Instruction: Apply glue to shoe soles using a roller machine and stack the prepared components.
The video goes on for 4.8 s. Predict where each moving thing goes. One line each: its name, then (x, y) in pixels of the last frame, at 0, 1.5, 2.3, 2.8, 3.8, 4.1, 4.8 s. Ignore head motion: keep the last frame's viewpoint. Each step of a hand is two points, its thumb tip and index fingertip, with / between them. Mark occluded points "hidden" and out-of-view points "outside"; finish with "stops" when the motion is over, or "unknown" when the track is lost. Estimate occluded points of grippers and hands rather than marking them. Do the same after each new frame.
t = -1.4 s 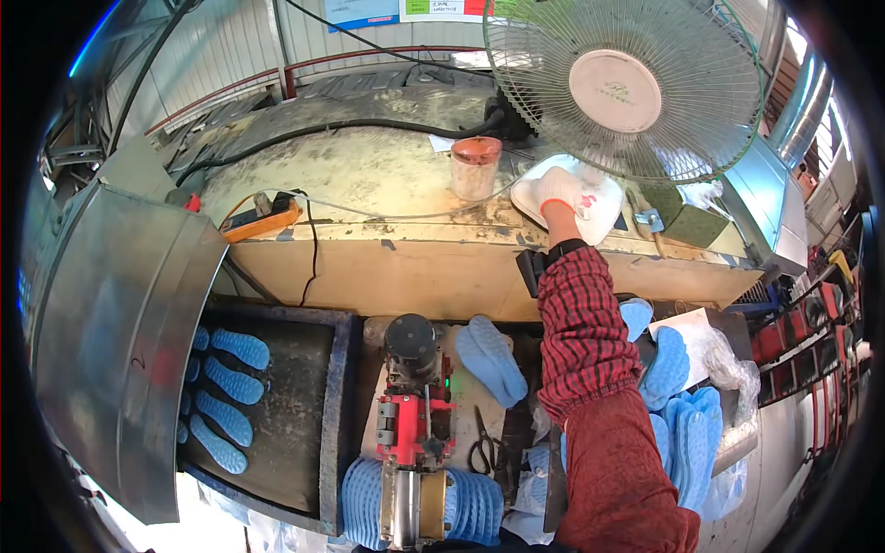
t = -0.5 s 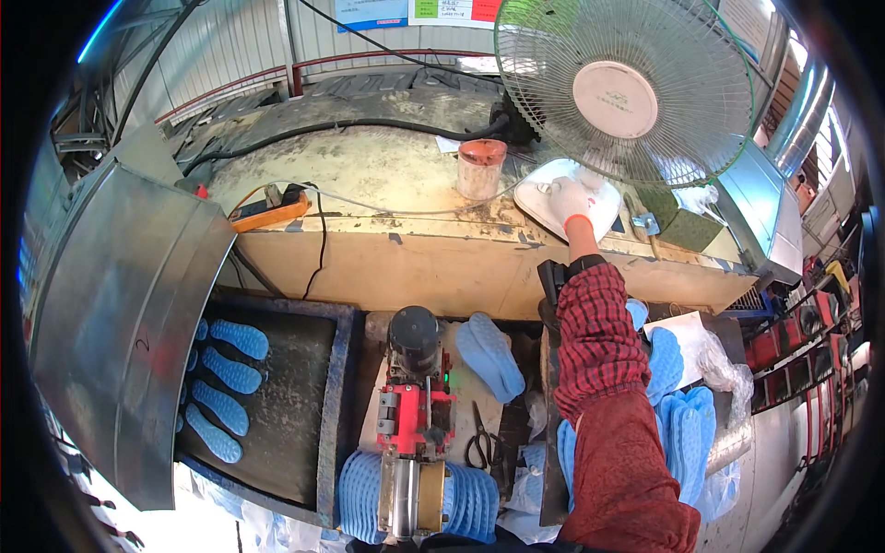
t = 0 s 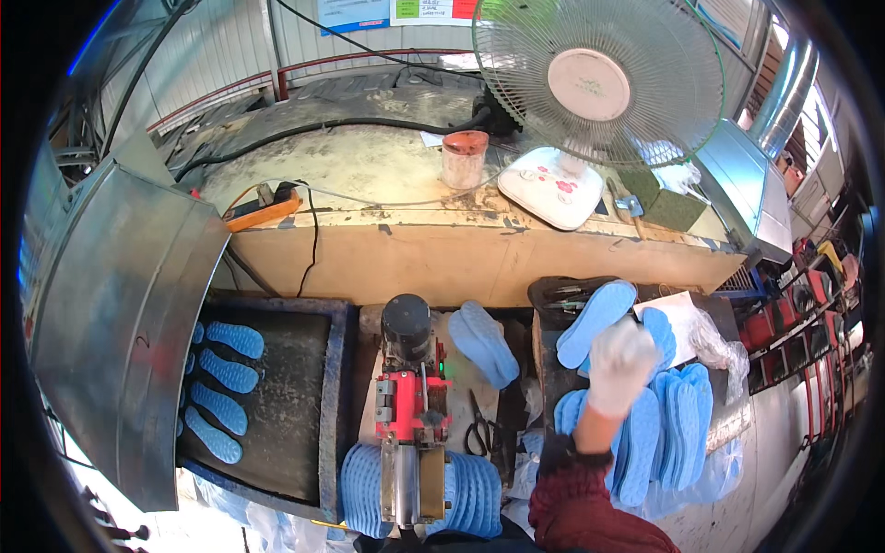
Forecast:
blue foam insole: hidden hidden hidden hidden (442, 516) (446, 511) (432, 469)
left hand: outside outside (342, 521)/(340, 509) (338, 486)/(337, 485) (327, 485)/(325, 479) (327, 487)/(325, 482) (348, 511)/(343, 473)
right hand: (645, 341)/(635, 365) outside outside outside (459, 510)/(459, 505) (449, 485)/(463, 465) (460, 471)/(445, 461)

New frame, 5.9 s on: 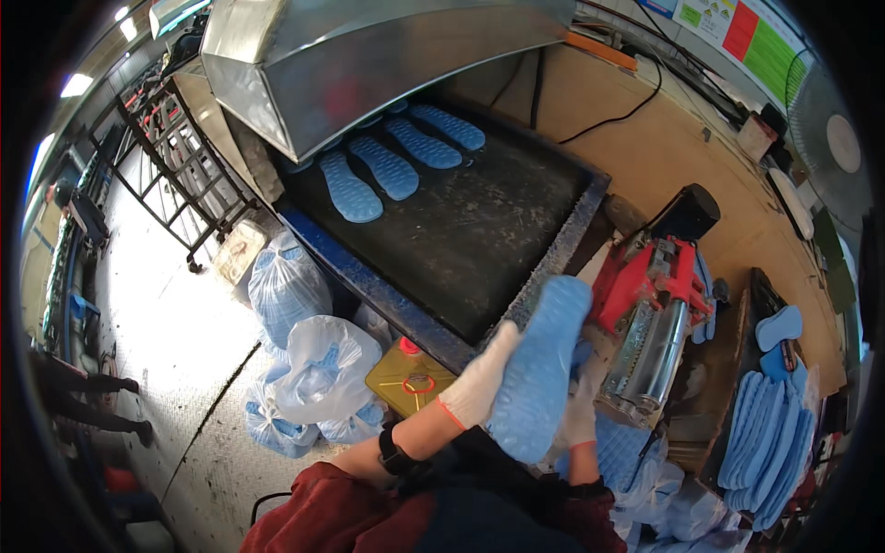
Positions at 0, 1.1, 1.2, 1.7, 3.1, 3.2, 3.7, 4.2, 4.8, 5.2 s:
blue foam insole: (539, 368) (426, 238) stops
blue foam insole: hidden (663, 356) (678, 365) (608, 341) (458, 200) stops
blue foam insole: hidden hidden hidden hidden (693, 377) (674, 368) (650, 347) (563, 362) (529, 196) (505, 182)
blue foam insole: hidden hidden hidden hidden hidden hidden hidden hidden (581, 434) (694, 401)
left hand: (517, 329)/(546, 346) (660, 314)/(671, 273) (663, 310)/(673, 271) (587, 329)/(596, 307) (503, 216)/(490, 197) (548, 264)/(545, 235) (641, 316)/(648, 279) (559, 337)/(576, 341) (508, 163)/(528, 170) (504, 140)/(491, 157)
right hand: (564, 382)/(572, 370) (707, 353)/(701, 347) (715, 363)/(711, 354) (599, 425)/(622, 418) (684, 417)/(695, 399) (690, 406)/(696, 383) (667, 431)/(659, 423) (550, 381)/(563, 363) (617, 419)/(623, 402) (706, 420)/(710, 396)

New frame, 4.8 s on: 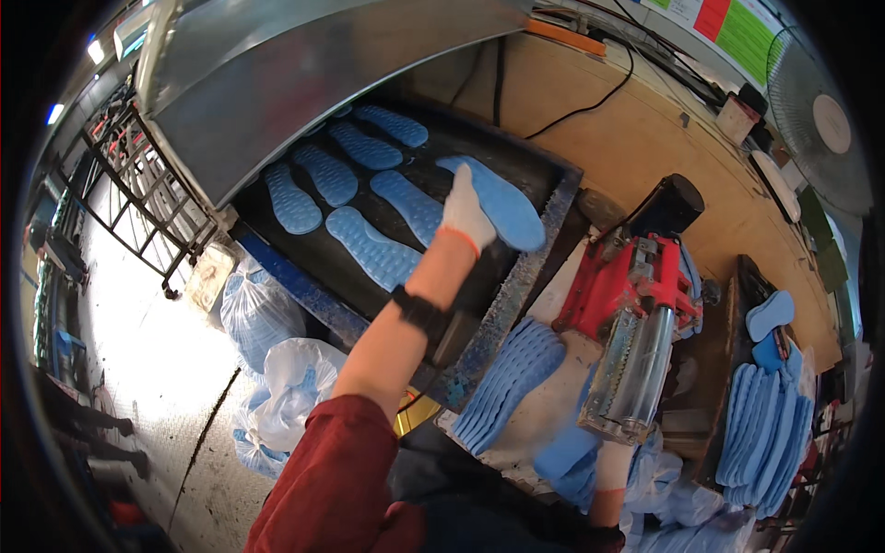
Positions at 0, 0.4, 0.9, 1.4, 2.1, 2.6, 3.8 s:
blue foam insole: (495, 200) (472, 186) (456, 178) stops
blue foam insole: (570, 442) (686, 401) (661, 364) (597, 350) (509, 169) (477, 157) (477, 157)
left hand: (469, 167)/(491, 172) (463, 142)/(453, 160) (651, 300)/(660, 254) (569, 332)/(580, 312) (473, 133)/(500, 141) (491, 106)/(479, 113) (500, 336)/(498, 315)
right hand: (606, 425)/(611, 406) (700, 422)/(702, 395) (696, 348)/(701, 336) (587, 423)/(600, 409) (578, 439)/(598, 421) (579, 444)/(597, 430) (606, 436)/(615, 435)

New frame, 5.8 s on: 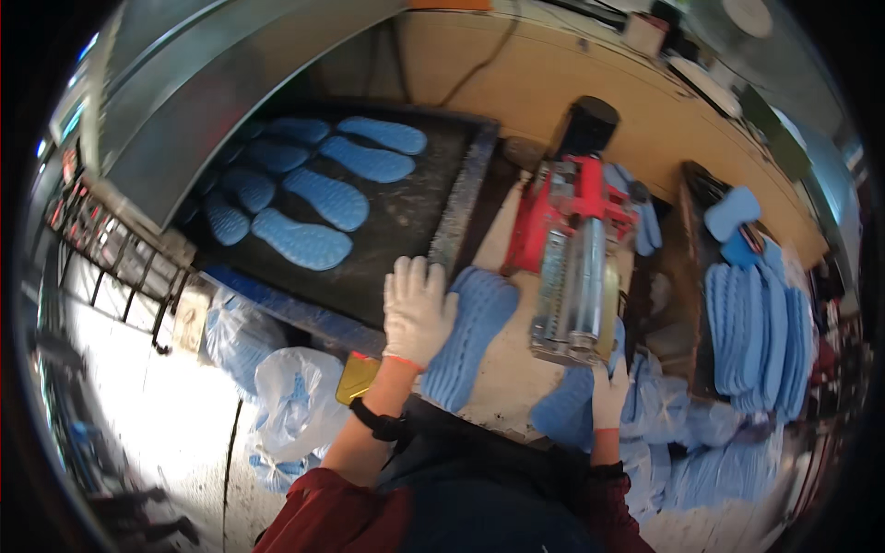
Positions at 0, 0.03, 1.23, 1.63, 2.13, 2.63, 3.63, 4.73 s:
blue foam insole: (573, 393) (575, 394) (527, 294) (471, 328) (415, 267) (408, 270) stops
blue foam insole: hidden hidden hidden hidden (527, 358) (633, 292) (503, 331) (407, 211)
left hand: (452, 297)/(437, 269) (451, 296)/(437, 269) (509, 280)/(521, 265) (430, 302)/(463, 305) (378, 254)/(389, 246) (483, 273)/(489, 228) (483, 304)/(499, 298) (392, 254)/(397, 223)
right hand: (599, 360)/(615, 349) (606, 360)/(618, 347) (557, 356)/(547, 358) (487, 346)/(500, 328) (547, 341)/(557, 319) (658, 278)/(642, 263) (575, 374)/(602, 354) (641, 338)/(648, 315)

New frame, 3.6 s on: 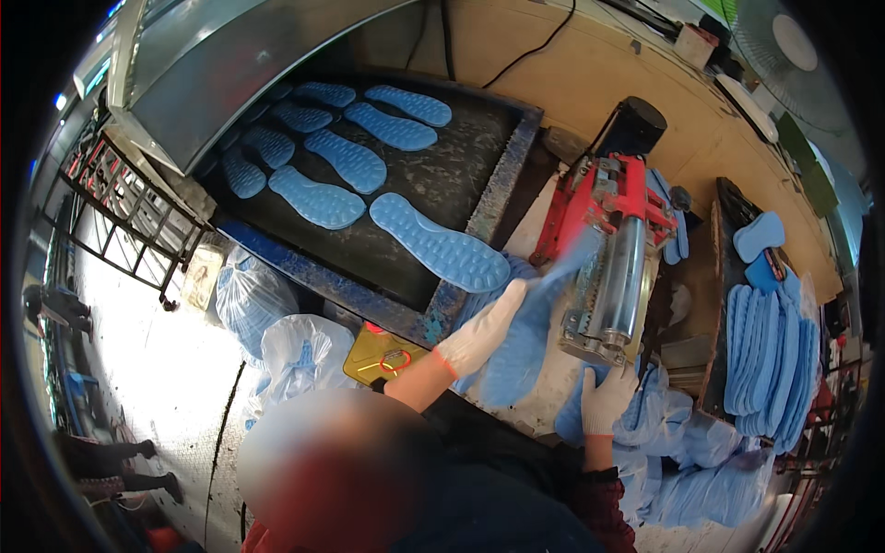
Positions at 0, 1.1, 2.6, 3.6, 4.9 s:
blue foam insole: (532, 321) (441, 180) stops
blue foam insole: hidden (671, 319) (509, 222) (493, 146) (493, 146)
blue foam insole: hidden hidden hidden (667, 307) (509, 271)
left hand: (518, 290)/(531, 287) (434, 227)/(440, 196) (471, 182)/(507, 189) (537, 159)/(542, 145) (486, 207)/(527, 220)
right hand: (590, 374)/(620, 357) (662, 345)/(671, 324) (488, 335)/(518, 302) (696, 304)/(683, 298) (601, 361)/(617, 349)

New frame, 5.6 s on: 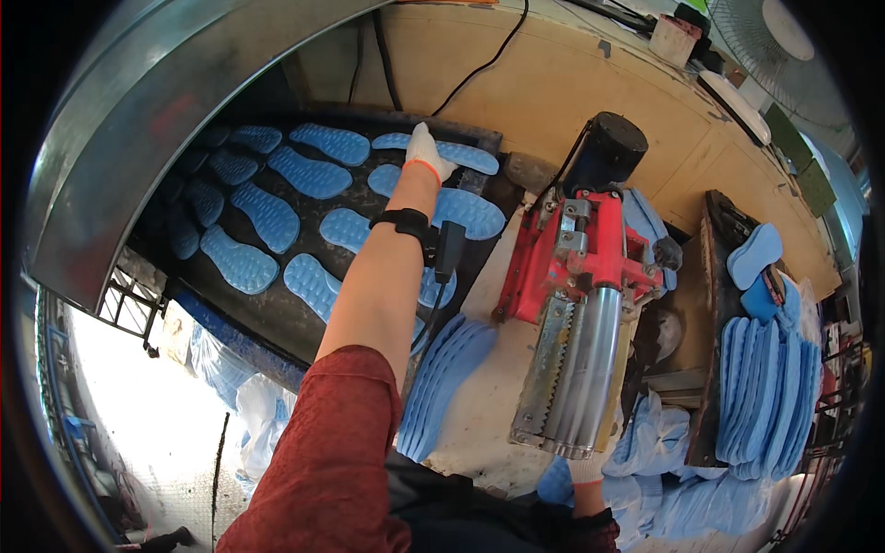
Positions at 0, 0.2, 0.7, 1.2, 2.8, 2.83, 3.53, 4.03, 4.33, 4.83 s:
blue foam insole: hidden hidden hidden hidden hidden hidden (497, 446) (510, 453) (496, 352) (454, 413)
left hand: (424, 120)/(440, 125) (498, 157)/(464, 145) (505, 255)/(498, 182) (455, 297)/(440, 217) (477, 359)/(489, 317) (480, 359)/(491, 314) (501, 400)/(501, 361) (506, 418)/(511, 389) (524, 330)/(555, 292) (485, 397)/(531, 369)
right hand: (578, 420)/(598, 406) (575, 417)/(598, 401) (576, 409)/(603, 392) (580, 410)/(597, 391) (562, 424)/(614, 393) (560, 422)/(614, 390) (554, 407)/(573, 386) (548, 421)/(543, 418) (538, 409)/(544, 406) (536, 410)/(541, 407)

